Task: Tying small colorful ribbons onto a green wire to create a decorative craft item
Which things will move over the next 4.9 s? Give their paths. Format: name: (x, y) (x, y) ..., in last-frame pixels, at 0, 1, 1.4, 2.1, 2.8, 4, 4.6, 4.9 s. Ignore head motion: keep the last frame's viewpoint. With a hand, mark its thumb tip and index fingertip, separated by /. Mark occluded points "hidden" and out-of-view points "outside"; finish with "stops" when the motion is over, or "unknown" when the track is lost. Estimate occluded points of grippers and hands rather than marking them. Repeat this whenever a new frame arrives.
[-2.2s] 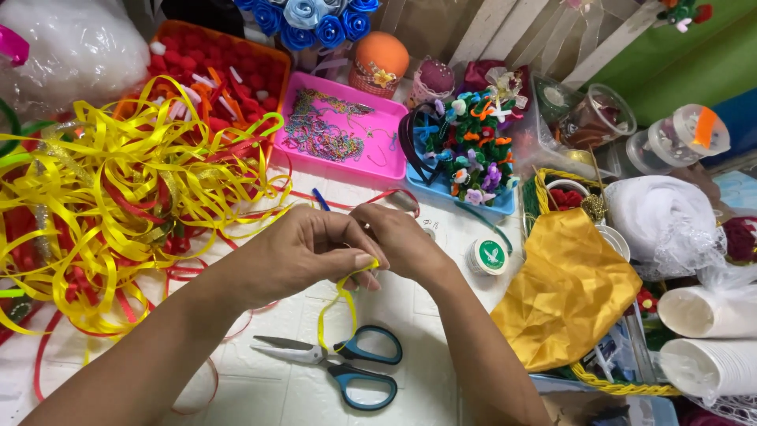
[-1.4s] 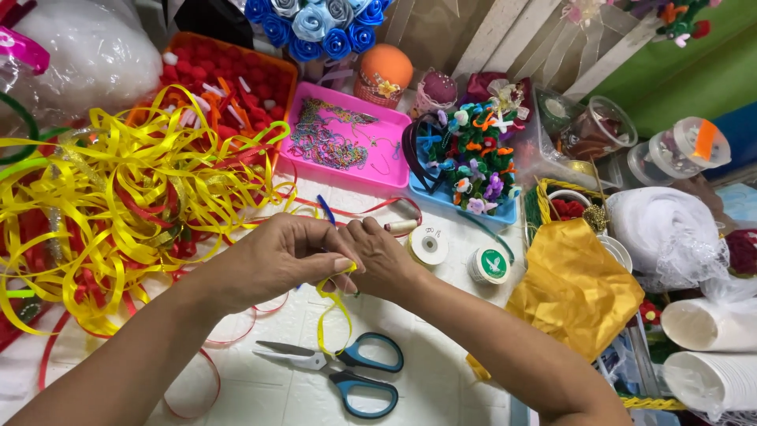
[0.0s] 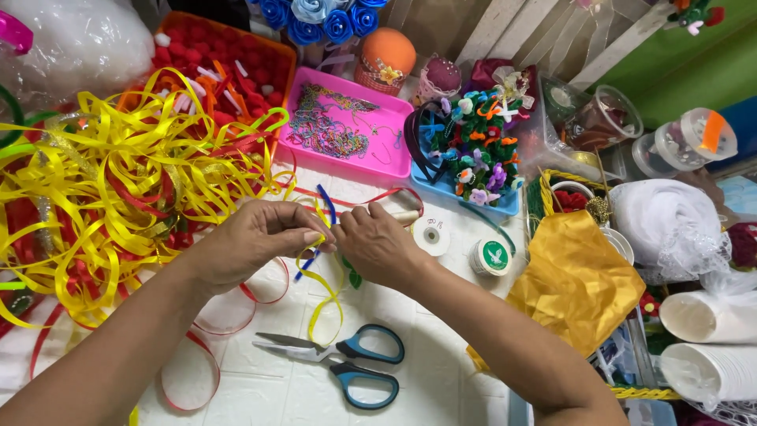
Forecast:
yellow ribbon strip with folded end: (317, 277) (342, 275) (336, 279) (325, 246) (340, 256) stops
sewing needle with thread: hidden (376, 247) (370, 252) (354, 205) (368, 209) (358, 215) stops
left hand: (320, 238)/(328, 240) (362, 244)/(368, 245) (356, 255)/(361, 259) (328, 197)/(338, 194) (351, 209)/(361, 204) (346, 201)/(354, 203) stops
right hand: (352, 246)/(349, 237) (390, 249)/(385, 261) (389, 265)/(389, 276) (385, 201)/(360, 188) (380, 200)/(371, 199) (366, 216)/(359, 222) stops

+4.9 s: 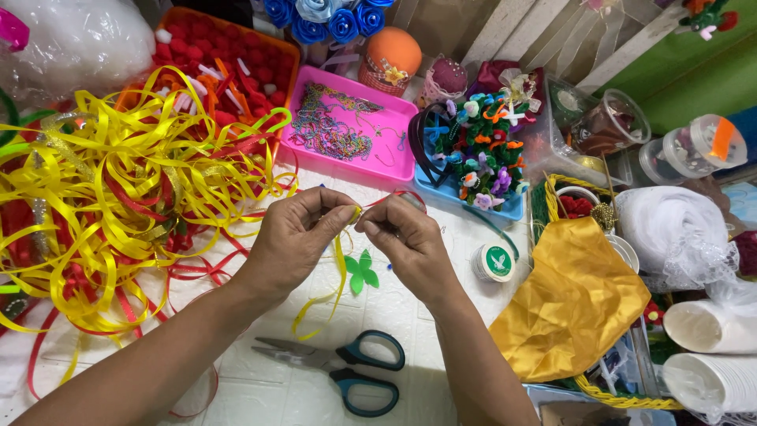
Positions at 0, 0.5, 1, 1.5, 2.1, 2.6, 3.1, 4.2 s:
yellow ribbon strip with folded end: (339, 258) (340, 260) (339, 265) (339, 267) (338, 261) (338, 264) (337, 276) (338, 279)
right hand: (365, 223)/(356, 228) (362, 223)/(357, 227) (362, 222)/(356, 230) (363, 222)/(360, 230) (361, 222)/(355, 228) (360, 223)/(357, 229) (363, 224)/(359, 230) (362, 214)/(360, 211)

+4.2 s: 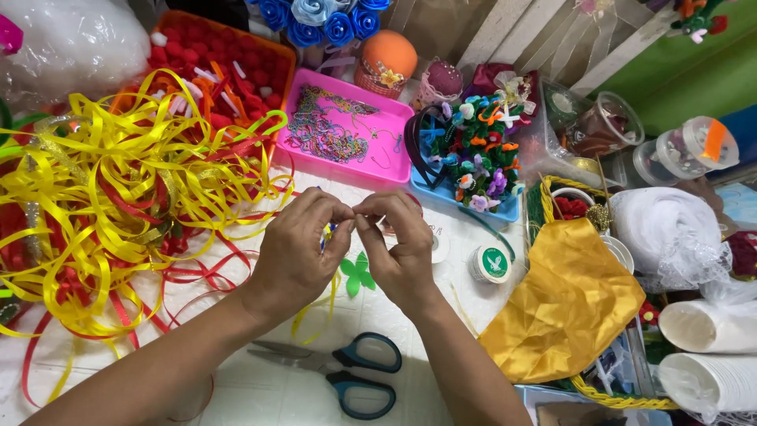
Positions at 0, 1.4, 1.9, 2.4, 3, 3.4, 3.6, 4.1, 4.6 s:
yellow ribbon strip with folded end: (335, 282) (284, 236) (285, 233) (329, 256) (333, 275) stops
sewing needle with thread: (355, 214) hidden hidden (560, 245) hidden hidden hidden hidden hidden
left hand: (350, 220)/(352, 219) (272, 162)/(276, 164) (278, 166)/(281, 169) (337, 194)/(341, 196) (349, 214)/(353, 215) (356, 219)/(358, 219) (356, 217)/(358, 218) (360, 228)/(367, 215) (355, 221)/(359, 219)

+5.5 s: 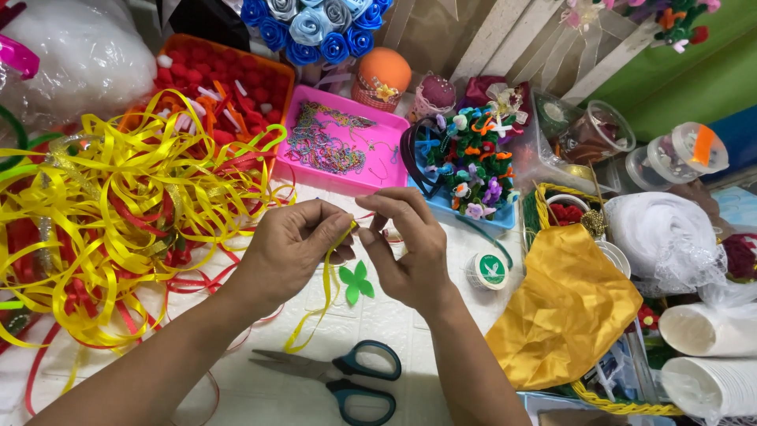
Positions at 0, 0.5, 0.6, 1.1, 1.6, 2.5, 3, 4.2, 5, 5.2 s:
yellow ribbon strip with folded end: (328, 265) (333, 274) (336, 273) (333, 281) (337, 282) (323, 291) (323, 297) (332, 274) (330, 268) (329, 265)
left hand: (346, 215)/(356, 230) (364, 236)/(371, 246) (366, 238)/(372, 247) (355, 226)/(362, 229) (361, 234)/(370, 239) (351, 224)/(360, 219) (354, 230)/(364, 222) (359, 234)/(361, 229) (352, 218)/(356, 217) (347, 218)/(354, 216)
right hand: (366, 223)/(359, 204) (369, 236)/(367, 232) (368, 239)/(367, 235) (384, 227)/(365, 209) (369, 231)/(360, 227) (367, 223)/(364, 230) (372, 225)/(368, 235) (372, 230)/(367, 240) (384, 217)/(394, 156) (378, 223)/(391, 156)

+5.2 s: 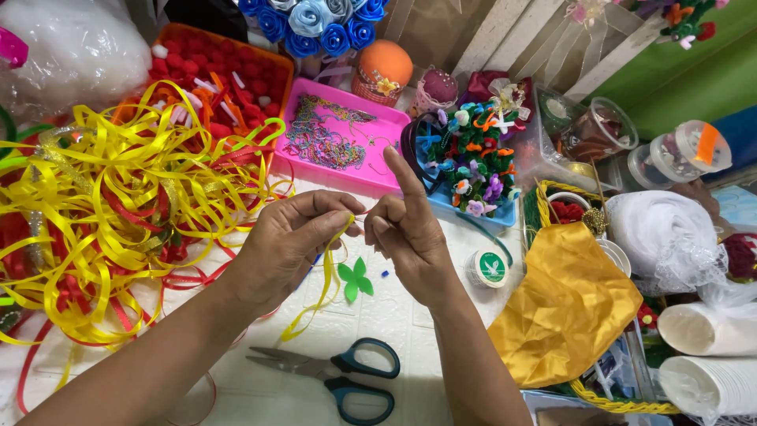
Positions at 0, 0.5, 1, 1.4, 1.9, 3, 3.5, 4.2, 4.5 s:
sewing needle with thread: hidden (362, 224) (387, 204) (364, 222) (364, 221) (358, 221) (356, 220) (357, 214) (353, 212)
right hand: (378, 220)/(392, 152) (368, 222)/(359, 210) (407, 200)/(402, 205) (377, 222)/(366, 228) (378, 219)/(367, 225) (363, 219)/(358, 230) (364, 222)/(358, 232) (370, 216)/(363, 203) (357, 218)/(353, 206)

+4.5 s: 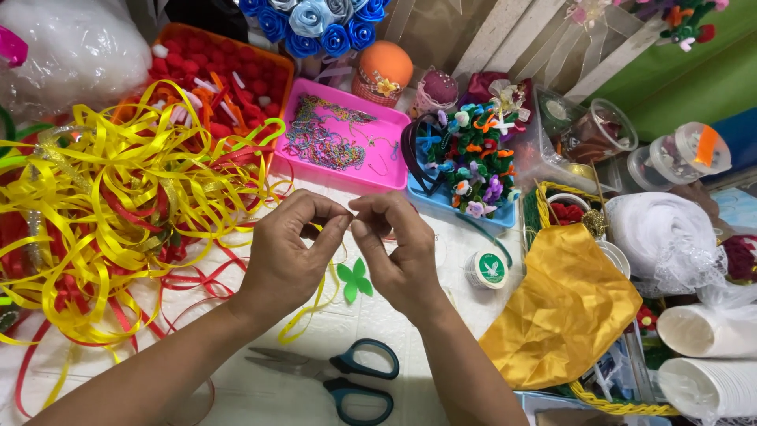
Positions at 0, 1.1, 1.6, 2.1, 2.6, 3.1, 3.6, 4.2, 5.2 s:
yellow ribbon strip with folded end: (328, 272) (268, 233) (268, 222) (263, 232) (331, 268) (332, 272) (331, 270) (331, 266) (334, 279)
sewing needle with thread: (352, 213) hidden hidden (502, 226) (386, 235) (374, 233) hidden hidden hidden
left hand: (343, 216)/(345, 218) (252, 148)/(255, 149) (194, 123)/(199, 125) (241, 135)/(246, 142) (347, 222)/(350, 224) (348, 223)/(350, 224) (346, 222)/(346, 224) (344, 223)/(348, 226) (352, 234)/(359, 216)

